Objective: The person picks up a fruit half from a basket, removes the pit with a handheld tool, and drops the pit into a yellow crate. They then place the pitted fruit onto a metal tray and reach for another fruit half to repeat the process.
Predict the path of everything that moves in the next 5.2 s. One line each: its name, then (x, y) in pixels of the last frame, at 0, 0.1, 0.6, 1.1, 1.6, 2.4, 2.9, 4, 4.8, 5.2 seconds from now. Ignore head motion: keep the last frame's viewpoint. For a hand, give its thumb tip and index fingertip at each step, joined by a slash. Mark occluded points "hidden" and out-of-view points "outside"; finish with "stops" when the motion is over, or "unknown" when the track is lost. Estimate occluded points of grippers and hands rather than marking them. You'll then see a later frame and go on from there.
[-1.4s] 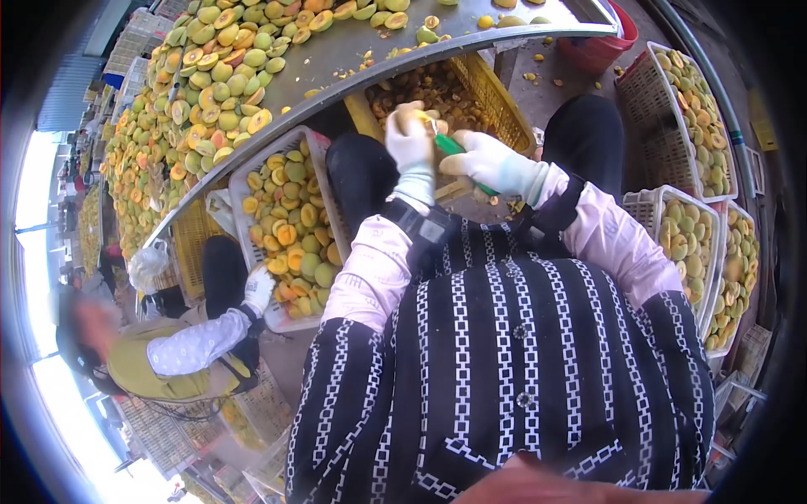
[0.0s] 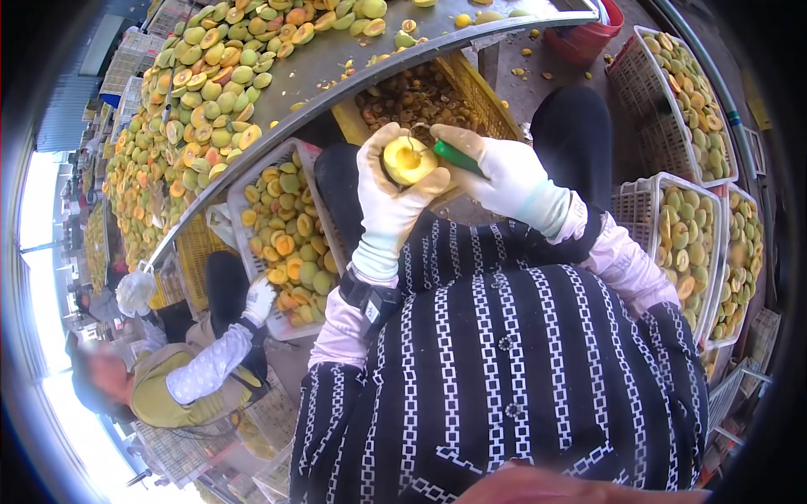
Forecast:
green-handled pitting tool: (454, 155) (449, 159) (449, 142) (448, 147) (453, 131) (449, 133) (435, 151) (457, 116) (524, 127) (528, 118)
peach half: (409, 160) (405, 163) (397, 151) (399, 162) (399, 161) (395, 151) (401, 157) (401, 172) (289, 312) (285, 310)
left hand: (443, 175)/(392, 131) (444, 175)/(393, 134) (427, 155)/(395, 131) (434, 169)/(387, 133) (433, 169)/(390, 134) (393, 150)/(383, 127) (402, 153)/(391, 129) (397, 165)/(395, 149) (283, 306)/(278, 304) (287, 324)/(287, 316)
right hand: (453, 172)/(443, 132) (452, 174)/(438, 136) (451, 139)/(444, 105) (450, 158)/(434, 121) (464, 138)/(452, 104) (440, 148)/(436, 116) (433, 166)/(420, 130) (450, 129)/(445, 102) (507, 112)/(502, 107) (507, 103)/(503, 100)

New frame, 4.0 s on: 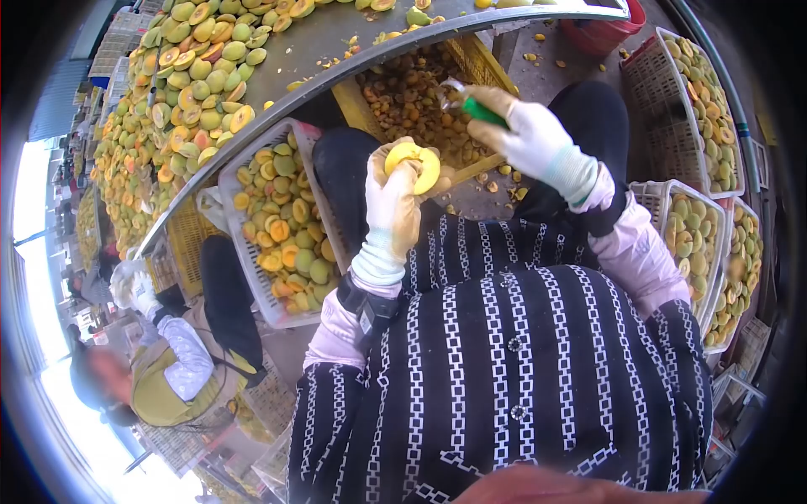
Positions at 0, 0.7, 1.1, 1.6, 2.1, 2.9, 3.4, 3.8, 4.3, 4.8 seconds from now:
green-handled pitting tool: (482, 111) (546, 124) (551, 116) (527, 62) (546, 37) (476, 104) (415, 164) (409, 168) (400, 192) (462, 122)
peach half: (412, 168) (284, 303) (280, 298) hidden hidden hidden hidden hidden hidden hidden
peach half: hidden hidden hidden hidden outside (363, 99) (375, 136) (369, 148) (350, 160) (355, 116)
left hand: (410, 162)/(406, 142) (278, 298)/(273, 295) (282, 313)/(282, 304) (283, 55)/(288, 49) outside (309, 80)/(369, 57) (311, 120)/(375, 87) (304, 135)/(372, 101) (282, 164)/(347, 118) (310, 108)/(350, 78)
right hand: (474, 126)/(469, 93) (530, 106)/(523, 100) (531, 97)/(525, 92) (522, 61)/(512, 57) (548, 39)/(536, 44) (479, 125)/(457, 64) (435, 189)/(394, 134) (438, 192)/(396, 137) (418, 213)/(365, 158) (444, 161)/(440, 105)

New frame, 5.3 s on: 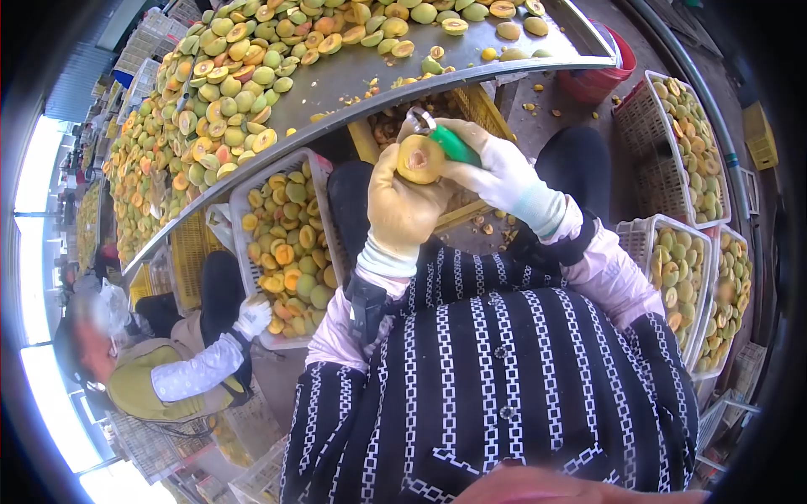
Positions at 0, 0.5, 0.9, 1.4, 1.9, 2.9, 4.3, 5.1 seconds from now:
green-handled pitting tool: (451, 144) (452, 173) (446, 178) (438, 193) (437, 195) (431, 200) (462, 145) (457, 186)
peach half: (420, 159) (413, 160) (418, 165) (413, 173) (412, 176) (409, 174) (439, 161) (429, 182)
left hand: (392, 151)/(421, 130) (374, 141)/(401, 124) (377, 148)/(405, 131) (383, 143)/(411, 141) (387, 147)/(417, 146) (375, 144)/(412, 147) (415, 159)/(434, 135) (407, 156)/(437, 156)
right hand: (445, 170)/(441, 125) (453, 193)/(452, 156) (458, 197)/(461, 178) (446, 216)/(451, 189) (440, 218)/(450, 192) (430, 234)/(442, 235) (451, 166)/(451, 147) (480, 190)/(471, 166)

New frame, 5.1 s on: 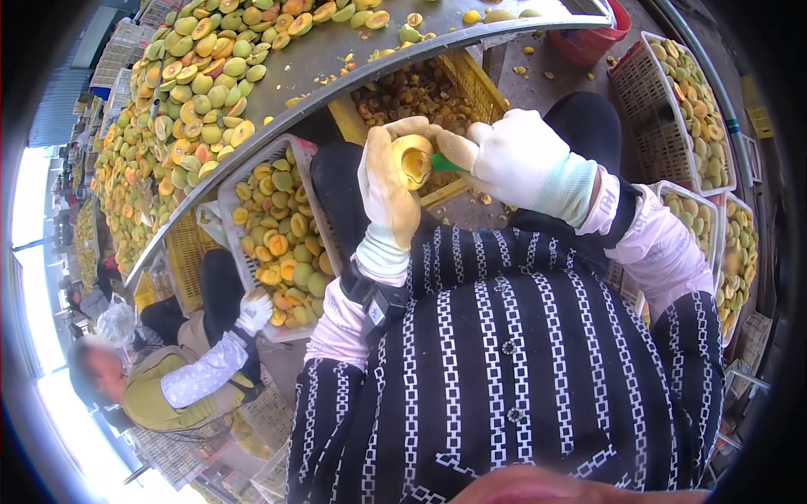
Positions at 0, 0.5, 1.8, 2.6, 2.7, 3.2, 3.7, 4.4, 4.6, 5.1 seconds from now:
green-handled pitting tool: (444, 163) (441, 181) (499, 127) (543, 51) (546, 47) (527, 73) (444, 128) (445, 76) (479, 85) (462, 144)
peach half: hidden hidden hidden outside outside (411, 19) (383, 120) (441, 122) (410, 131) (414, 132)
left hand: (382, 135)/(418, 131) (358, 139)/(403, 127) (278, 326)/(276, 308) outside (454, 2)/outside (377, 8)/(406, 0) (326, 100)/(380, 79) (402, 109)/(445, 72) (367, 119)/(396, 87) (372, 112)/(392, 89)
right hand: (471, 165)/(458, 138) (446, 202)/(449, 175) (498, 140)/(496, 123) (547, 54)/(538, 66) (549, 49)/(540, 62) (525, 80)/(516, 66) (461, 146)/(444, 100) (445, 102)/(440, 68) (467, 113)/(467, 77) (470, 164)/(474, 140)

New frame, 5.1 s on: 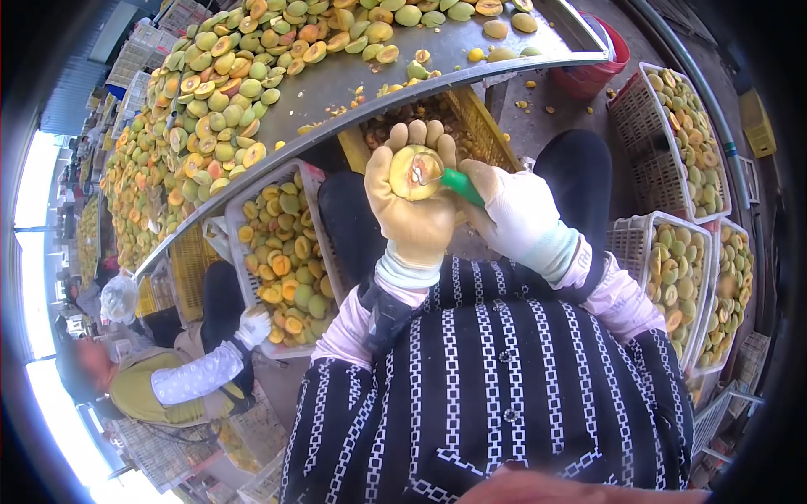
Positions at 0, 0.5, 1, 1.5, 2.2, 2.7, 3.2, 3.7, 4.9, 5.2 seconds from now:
green-handled pitting tool: (459, 184) (445, 196) (440, 193) (435, 209) (414, 216) (425, 211) (437, 185) (439, 165) (452, 198) (474, 163)
peach half: (416, 173) (414, 176) (405, 175) (404, 190) (394, 189) (381, 180) (395, 174) (414, 173) (409, 201) (409, 210)
left hand: (379, 152)/(398, 132) (371, 156)/(402, 141) (365, 149)/(405, 140) (361, 166)/(399, 157) (362, 160)/(398, 164) (343, 168)/(374, 157) (362, 162)/(382, 148) (388, 168)/(399, 141) (408, 194)/(404, 176) (406, 203)/(403, 187)
right hand: (465, 202)/(470, 180) (456, 221)/(461, 198) (437, 232)/(441, 214) (439, 231)/(441, 208) (420, 247)/(431, 247) (428, 243)/(435, 247) (440, 191)/(451, 181) (431, 180)/(432, 175) (446, 212)/(438, 175) (469, 180)/(468, 151)

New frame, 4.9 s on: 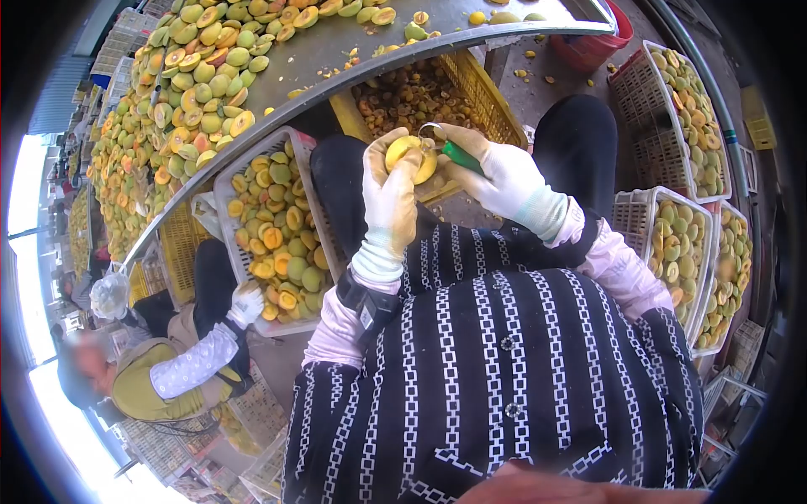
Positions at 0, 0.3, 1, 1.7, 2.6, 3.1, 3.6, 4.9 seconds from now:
green-handled pitting tool: (459, 155) (480, 122) (499, 127) (516, 100) (520, 63) (512, 81) (468, 86) (440, 149)
peach half: (411, 159) (411, 170) (303, 247) hidden hidden hidden hidden hidden
peach half: hidden hidden hidden hidden outside (395, 22) (398, 94) (399, 130)
left hand: (411, 150)/(405, 133) (408, 161)/(403, 145) (300, 247)/(294, 238) (277, 271)/(274, 267) outside (365, 8)/outside (354, 81)/(394, 57) (341, 122)/(369, 85)
right hand: (453, 171)/(443, 130) (475, 139)/(473, 109) (488, 130)/(488, 115) (504, 102)/(503, 94) (530, 70)/(519, 62) (517, 93)/(505, 74) (465, 112)/(456, 67) (450, 168)/(458, 146)

